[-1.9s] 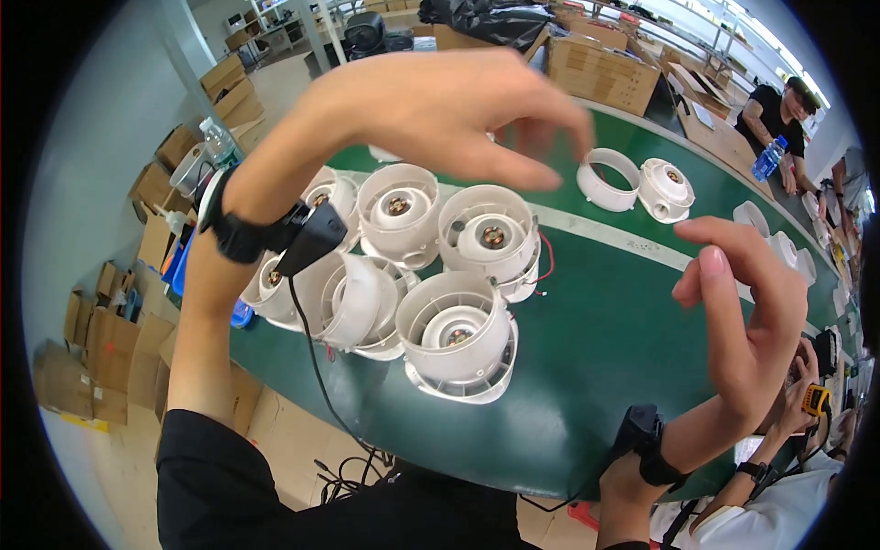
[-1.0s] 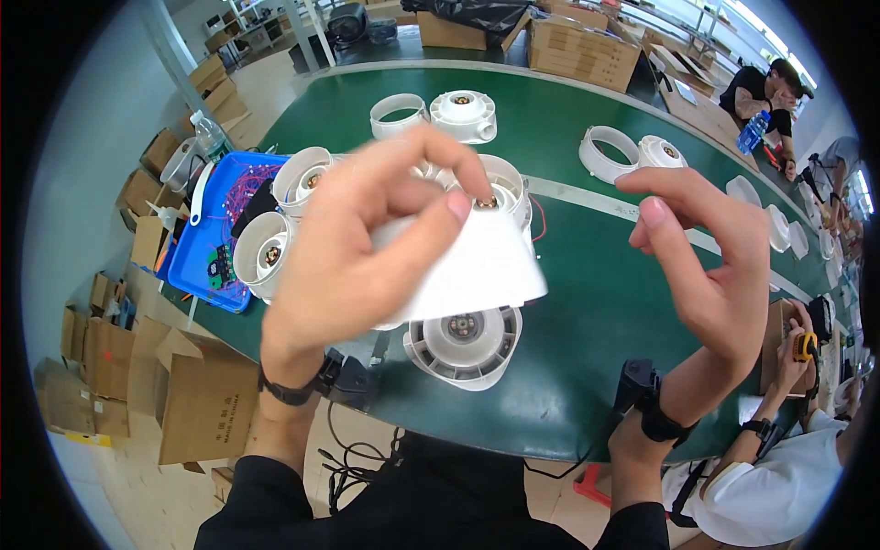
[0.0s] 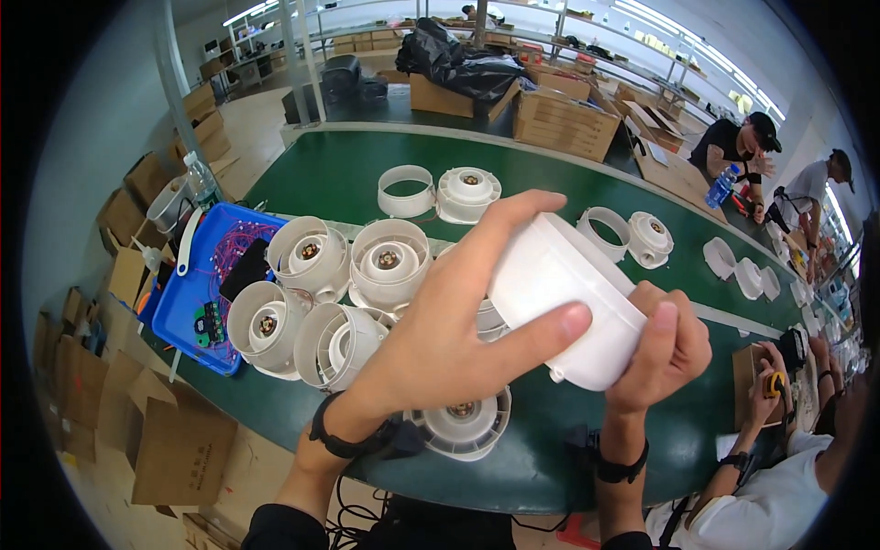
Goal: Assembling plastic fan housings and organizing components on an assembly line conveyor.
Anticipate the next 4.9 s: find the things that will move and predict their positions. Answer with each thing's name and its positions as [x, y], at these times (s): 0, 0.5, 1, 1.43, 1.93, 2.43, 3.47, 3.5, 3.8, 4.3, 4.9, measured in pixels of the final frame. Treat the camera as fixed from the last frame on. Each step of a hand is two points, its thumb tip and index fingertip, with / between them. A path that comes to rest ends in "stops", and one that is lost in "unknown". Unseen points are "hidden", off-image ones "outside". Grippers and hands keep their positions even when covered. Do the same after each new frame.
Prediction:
white plastic ring shroud with wire: [571, 302] [607, 327] [566, 277] [559, 252] [578, 253] [565, 262] [523, 217] [527, 221] [542, 231] [602, 208] [468, 181]
left hand: [570, 319]/[549, 204] [558, 270]/[562, 225] [575, 314]/[528, 181] [556, 258]/[521, 176] [548, 247]/[530, 183] [565, 300]/[521, 171] [547, 271]/[481, 148] [551, 274]/[485, 150] [528, 261]/[506, 174] [475, 216]/[484, 179] [453, 400]/[489, 344]
right hand: [647, 301]/[635, 329] [715, 303]/[669, 321] [671, 271]/[619, 285] [630, 251]/[608, 253] [671, 254]/[635, 260] [673, 242]/[634, 239] [592, 254]/[606, 190] [578, 257]/[592, 193] [597, 244]/[574, 219] [620, 244]/[627, 234] [456, 175]/[494, 185]

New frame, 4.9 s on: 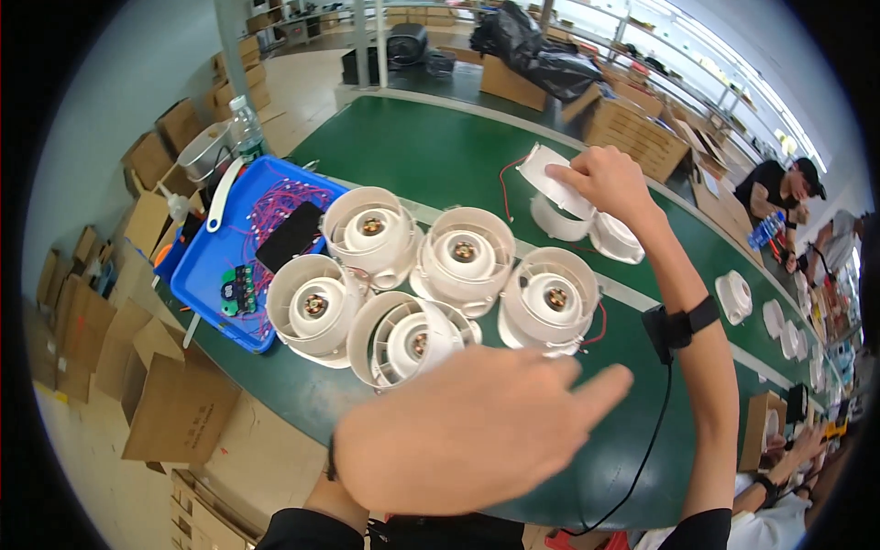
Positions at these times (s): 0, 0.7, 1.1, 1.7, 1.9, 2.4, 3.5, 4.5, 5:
white plastic ring shroud with wire: [554, 179] [481, 179] stops
white fan base with motor: [544, 423] [544, 423] [539, 424] [533, 426] [592, 458] [492, 103] [478, 121] [512, 175] [583, 210]
white plastic ring shroud with wire: [551, 291] [551, 291] [551, 291] [551, 291] [551, 291] [551, 291] [551, 291] [551, 291] [564, 326]
left hand: [563, 422]/[609, 368] [529, 339]/[586, 280] [592, 443]/[615, 403] [502, 463]/[580, 427] [529, 488]/[627, 440] [504, 132]/[519, 74] [480, 136]/[486, 91] [496, 175]/[518, 144] [557, 296]/[574, 295]
right hand: [549, 171]/[581, 188] [547, 190]/[550, 167] [673, 354]/[667, 325] [728, 413]/[737, 372] [737, 438]/[751, 397] [736, 419]/[748, 368] [708, 371]/[708, 320] [710, 374]/[715, 322] [707, 381]/[711, 333]

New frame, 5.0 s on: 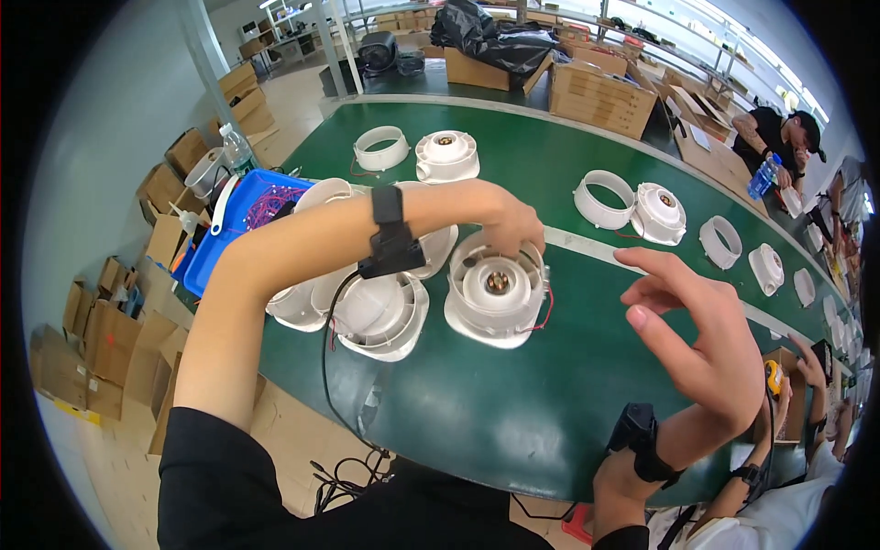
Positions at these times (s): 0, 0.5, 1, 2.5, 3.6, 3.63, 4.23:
white plastic ring shroud with wire: [496, 279] [491, 276] [546, 267] [622, 246] [524, 148] [522, 148] [527, 159]
left hand: [510, 258]/[536, 258] [451, 247]/[468, 245] [513, 192]/[521, 166] [508, 197]/[518, 176] [576, 204]/[507, 112] [579, 204]/[507, 112] [488, 128]/[511, 124]
right hand: [637, 318]/[631, 259] [630, 318]/[612, 258] [645, 226]/[636, 162] [692, 231]/[692, 197] [633, 189]/[629, 134] [631, 190]/[628, 134] [659, 186]/[633, 139]

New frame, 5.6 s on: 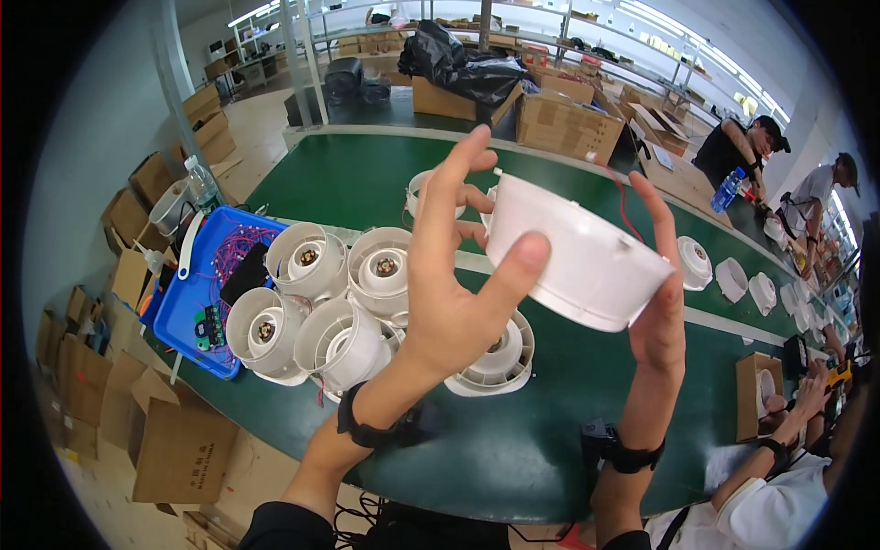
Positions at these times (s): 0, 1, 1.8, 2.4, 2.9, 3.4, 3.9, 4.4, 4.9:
white plastic ring shroud with wire: [577, 253] [573, 257] [588, 249] [581, 256] [540, 229] [525, 232] [525, 246] [361, 141] [368, 203]
left hand: [545, 248]/[486, 142] [480, 214]/[491, 172] [535, 259]/[520, 215] [526, 292]/[518, 184] [550, 308]/[474, 141] [536, 314]/[488, 124] [420, 196]/[461, 134] [318, 136]/[314, 142] [334, 160]/[331, 148]
right hand: [674, 281]/[633, 184] [674, 259]/[599, 204] [656, 266]/[636, 193] [650, 324]/[636, 237] [624, 276]/[637, 186] [536, 336]/[551, 280] [666, 279]/[558, 260] [608, 293]/[591, 267] [618, 292]/[599, 282]

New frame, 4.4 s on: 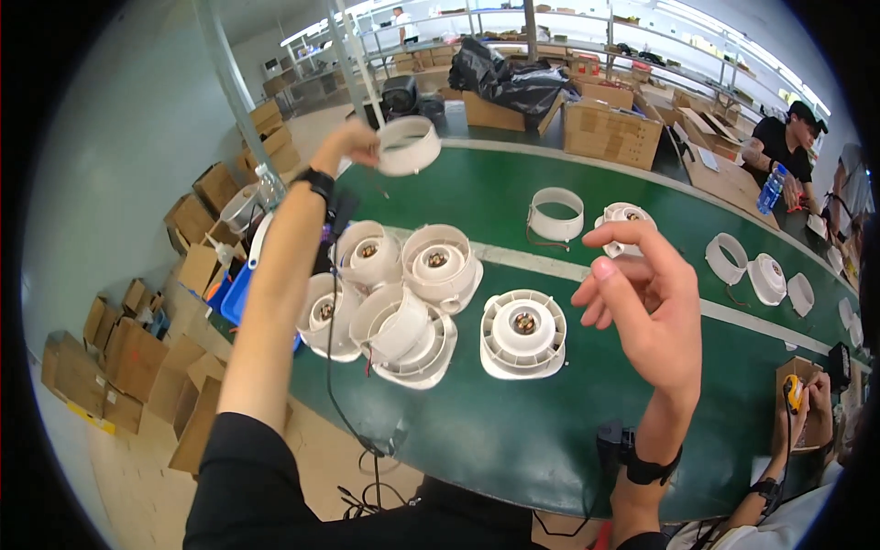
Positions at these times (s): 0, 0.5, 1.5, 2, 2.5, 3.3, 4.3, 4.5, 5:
white plastic ring shroud with wire: [406, 146] [414, 197] stops
white fan base with motor: [523, 333] [523, 333] [513, 190] [466, 209] [485, 204] stops
white plastic ring shroud with wire: [389, 323] [389, 323] [389, 323] [389, 323] [389, 323] [446, 360] [515, 239] [469, 235] [469, 212]
white fan base with motor: [417, 349] [417, 349] [417, 349] [417, 349] [417, 349] [465, 370] [474, 372] stops
left hand: [375, 144]/[371, 149] [391, 166]/[388, 155] [531, 211]/[532, 156] [483, 219]/[488, 179] [450, 263]/[484, 227] [464, 410]/[478, 392] [488, 317]/[506, 302] unknown
right hand: [602, 260]/[590, 239] [617, 263]/[601, 254] [713, 250]/[694, 239] [675, 253]/[662, 239] [638, 262]/[622, 248] [583, 315]/[579, 282] [570, 283]/[567, 273] [533, 260]/[548, 268] [489, 293]/[512, 284]

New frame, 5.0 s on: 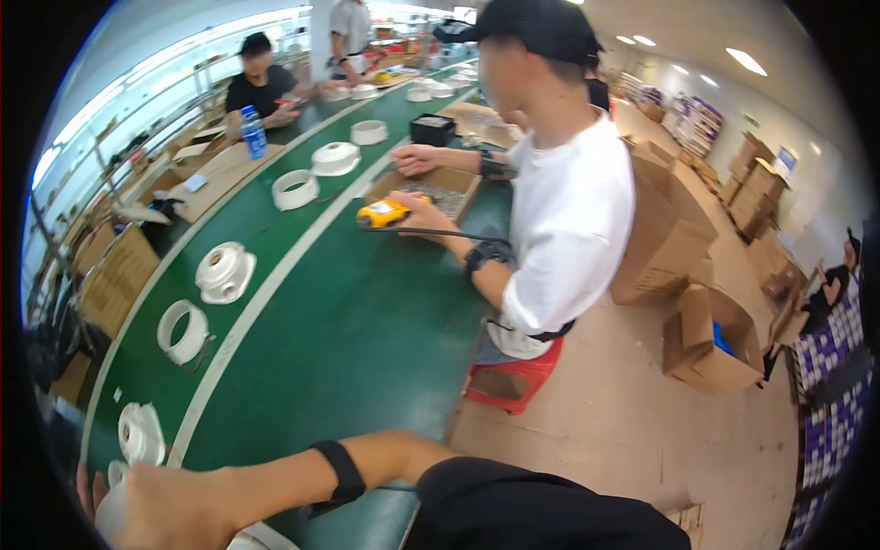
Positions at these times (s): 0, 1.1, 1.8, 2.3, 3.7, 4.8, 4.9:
white plastic ring shroud with wire: [117, 509] [125, 501] [126, 502] [120, 490] hidden hidden hidden
white fan base with motor: [261, 540] [261, 540] [261, 540] [261, 540] [261, 540] [261, 540] outside
left hand: [88, 477]/[74, 451] [129, 489]/[78, 458] [126, 499]/[81, 430] [110, 483]/[127, 483] unknown
right hand: outside/[148, 546] [119, 421]/[166, 452] [147, 364]/[188, 417] [132, 324]/[143, 370] [92, 390]/[109, 415] [133, 452]/[133, 447] [137, 464]/[135, 458]

